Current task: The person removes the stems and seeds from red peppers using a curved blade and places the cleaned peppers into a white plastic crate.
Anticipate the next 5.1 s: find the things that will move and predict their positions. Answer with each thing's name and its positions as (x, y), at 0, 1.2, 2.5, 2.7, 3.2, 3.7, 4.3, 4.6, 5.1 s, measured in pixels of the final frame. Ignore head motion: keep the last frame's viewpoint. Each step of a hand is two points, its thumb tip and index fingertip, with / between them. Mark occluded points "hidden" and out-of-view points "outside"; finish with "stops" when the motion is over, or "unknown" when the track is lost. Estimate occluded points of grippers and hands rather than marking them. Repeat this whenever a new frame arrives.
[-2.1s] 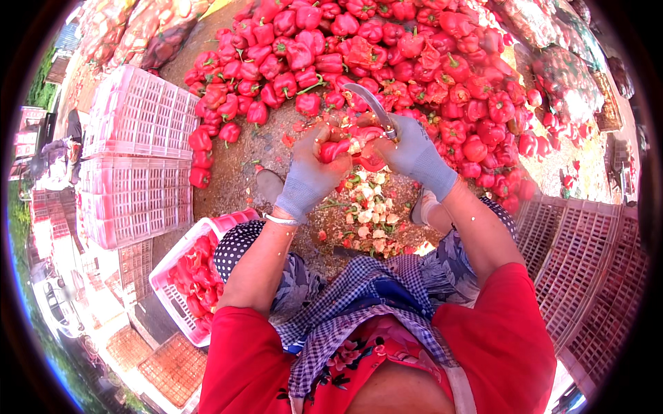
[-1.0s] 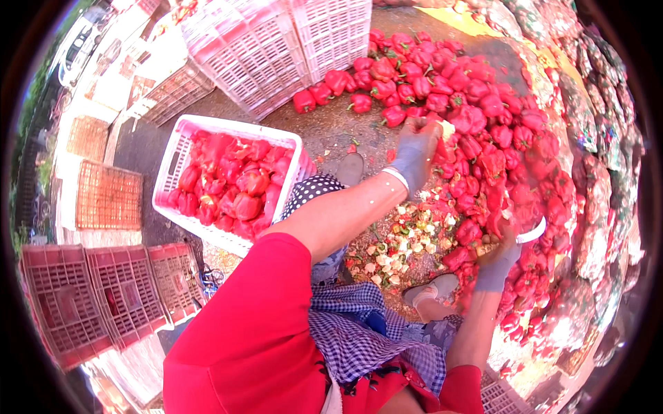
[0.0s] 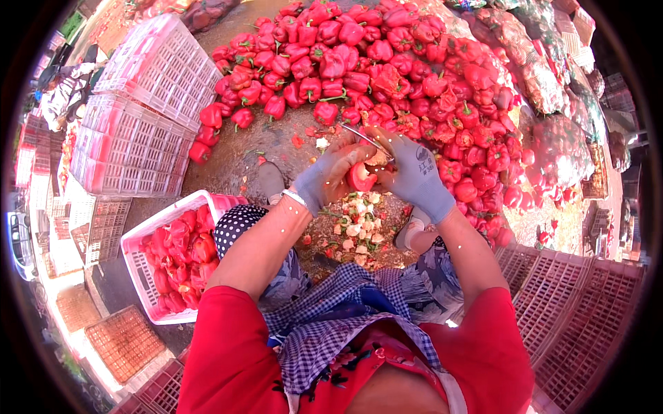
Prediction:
curved knife: (368, 140) (412, 118) (385, 130) (378, 136) (385, 137) (438, 141) (419, 148) (415, 142) (407, 143)
split red pepper: (362, 172) (372, 179) (357, 170) (360, 175) (313, 228) hidden hidden hidden hidden
left hand: (365, 149)/(370, 139) (370, 154)/(383, 155) (360, 148)/(366, 138) (366, 150)/(367, 139) (319, 222)/(322, 194) (131, 200)/(119, 189) (302, 124)/(299, 116) (305, 125)/(302, 118) (310, 134)/(308, 126)
right hand: (377, 174)/(371, 129) (395, 146)/(408, 122) (382, 154)/(388, 140) (375, 165)/(376, 151) (364, 183)/(359, 171) (416, 166)/(424, 173) (419, 163)/(425, 159) (412, 153)/(419, 146) (402, 162)/(415, 151)

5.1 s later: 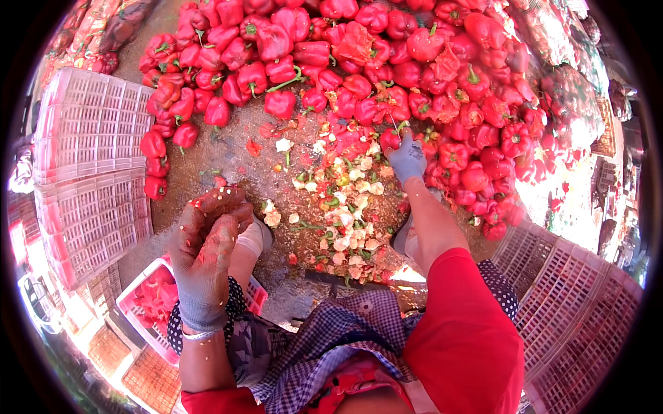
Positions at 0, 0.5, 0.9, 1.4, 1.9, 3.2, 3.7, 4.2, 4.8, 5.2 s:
curved knife: (395, 124) (368, 118) (328, 157) (335, 199) (324, 194) (328, 188) (356, 197) (343, 201) (395, 153) (428, 167)
red pepper with long green stem: (391, 140) (329, 148) (251, 236) (238, 247) (245, 223) (270, 215) (312, 247) (309, 237) (251, 228) (198, 185)
red pepper half: hidden hidden hidden hidden hidden hidden hidden hidden (342, 225) (313, 192)
left hand: (227, 218)/(226, 191) (262, 208)/(233, 166) (297, 260)/(220, 174) (303, 250)/(194, 188) (297, 218)/(194, 182) (287, 212)/(233, 175) (339, 255)/(287, 202) (327, 238)/(294, 204) (286, 237)/(243, 193) (194, 174)/(184, 159)
right hand: (390, 151)/(405, 133) (346, 161)/(355, 130) (305, 249)/(289, 171) (328, 241)/(339, 200) (326, 239)/(341, 207) (318, 247)/(324, 165) (356, 261)/(342, 185) (344, 246)/(336, 193) (363, 218)/(361, 181) (346, 202)/(357, 163)

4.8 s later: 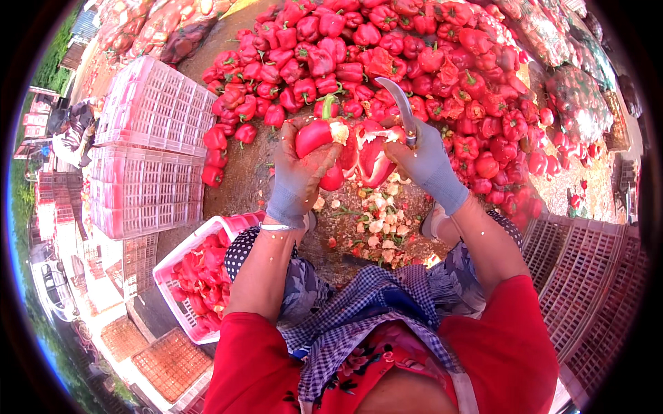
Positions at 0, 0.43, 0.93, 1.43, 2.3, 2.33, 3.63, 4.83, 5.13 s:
curved knife: (403, 106) (415, 97) (211, 120) (347, 95) (374, 132) (375, 132) (389, 136) (370, 86) (427, 113)
red pepper with long green stem: (319, 141) (285, 122) (297, 137) (314, 158) (364, 180) (365, 180) (307, 132) (215, 185) hidden
red pepper half: (375, 155) (356, 127) (198, 186) hidden hidden hidden hidden hidden hidden
left hand: (340, 147)/(315, 124) (285, 113)/(270, 115) (257, 112)/(259, 103) (275, 144)/(303, 111) (361, 157)/(361, 136) (361, 155)/(360, 135) (253, 127)/(310, 103) (240, 195)/(187, 166) (168, 284)/(153, 288)
right hand: (388, 146)/(386, 128) (376, 126)/(381, 108) (231, 176)/(232, 149) (340, 127)/(332, 141) (360, 190)/(364, 178) (360, 188)/(364, 175) (374, 174)/(380, 146) (341, 133)/(339, 130) (402, 156)/(401, 150)

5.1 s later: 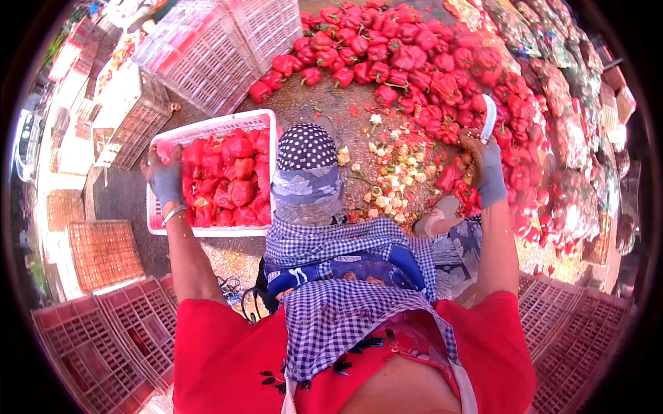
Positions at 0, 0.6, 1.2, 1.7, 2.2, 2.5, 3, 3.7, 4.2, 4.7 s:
curved knife: (489, 118) (456, 191) (451, 174) (470, 107) (460, 107) (449, 114) (445, 116) (438, 118) (423, 126) (441, 124)
elongated red pepper: (449, 178) (449, 178) (448, 177) (438, 94) (422, 74) (431, 87) (434, 91) (427, 97) (418, 85) (412, 88)
left hand: (182, 141)/(159, 140) (390, 66)/(387, 66) (393, 73)/(393, 74) (419, 96)/(406, 76) (437, 94)/(413, 57) (438, 108)/(425, 67) (439, 112)/(429, 72) (429, 111)/(423, 80) (421, 85)/(410, 66) (412, 79)/(401, 68)
right hand: (462, 135)/(461, 134) (442, 197)/(443, 202) (442, 184)/(453, 188) (447, 103)/(443, 110) (439, 119)/(440, 117) (444, 130)/(443, 125) (444, 134)/(445, 128) (439, 138)/(442, 134) (434, 150)/(437, 149) (435, 144)/(443, 138)

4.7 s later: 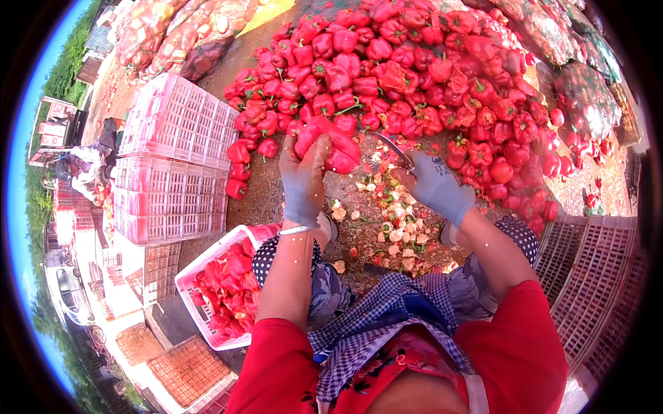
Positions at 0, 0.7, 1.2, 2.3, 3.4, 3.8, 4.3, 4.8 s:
curved knife: (392, 147) (401, 135) (398, 127) (336, 143) (434, 131) (428, 128) (379, 155) (411, 147)
elongated red pepper: (328, 145) (381, 181) (361, 164) (349, 178) (392, 198) (382, 192) (369, 196) hidden
left hand: (319, 139)/(305, 130) (380, 177)/(369, 151) (355, 145)/(346, 133) (353, 161)/(349, 139) (401, 191)/(412, 166) (380, 172)/(393, 162) (362, 172)/(376, 170) (192, 235)/(182, 228)
right hand: (397, 178)/(404, 159) (395, 178)/(391, 144) (385, 168)/(379, 130) (361, 171)/(348, 130) (415, 175)/(412, 166) (415, 155)/(421, 134) (393, 176)/(397, 167) (418, 172)/(416, 166)

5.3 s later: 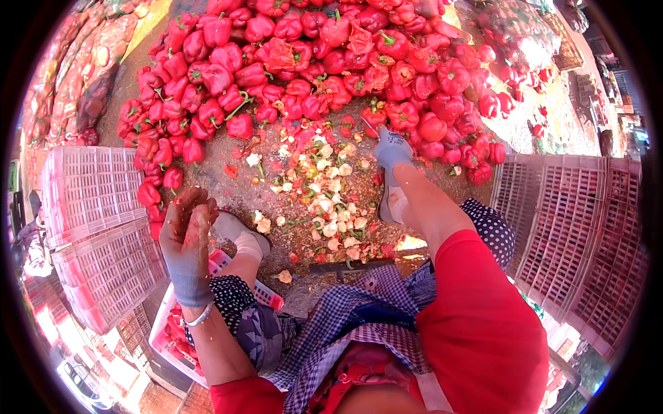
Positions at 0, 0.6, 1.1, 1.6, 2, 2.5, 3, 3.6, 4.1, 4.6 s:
curved knife: (371, 127) (374, 115) (373, 107) (372, 108) (364, 109) (302, 87) (224, 130) (261, 174) (253, 169) (239, 183)
orange-red pepper with leafy stem: (374, 119) (374, 119) (370, 124) (347, 125) (320, 128) (274, 135) (233, 231) (188, 190) (190, 183) (175, 186)
left hand: (200, 206)/(197, 190) (202, 213)/(196, 195) (207, 215)/(199, 197) (217, 216)/(209, 198) (221, 218)/(214, 199) (227, 214)/(202, 187) (276, 248)/(217, 176) (217, 199)/(169, 165) (215, 192)/(170, 164) (171, 195)/(147, 175)
right hand: (380, 146)/(384, 134) (374, 130)/(384, 117) (373, 120)/(383, 117) (364, 125)/(369, 122) (362, 127)/(368, 122) (294, 134)/(293, 125) (251, 207)/(237, 182) (264, 220)/(265, 203) (258, 209)/(257, 197) (260, 213)/(265, 199)

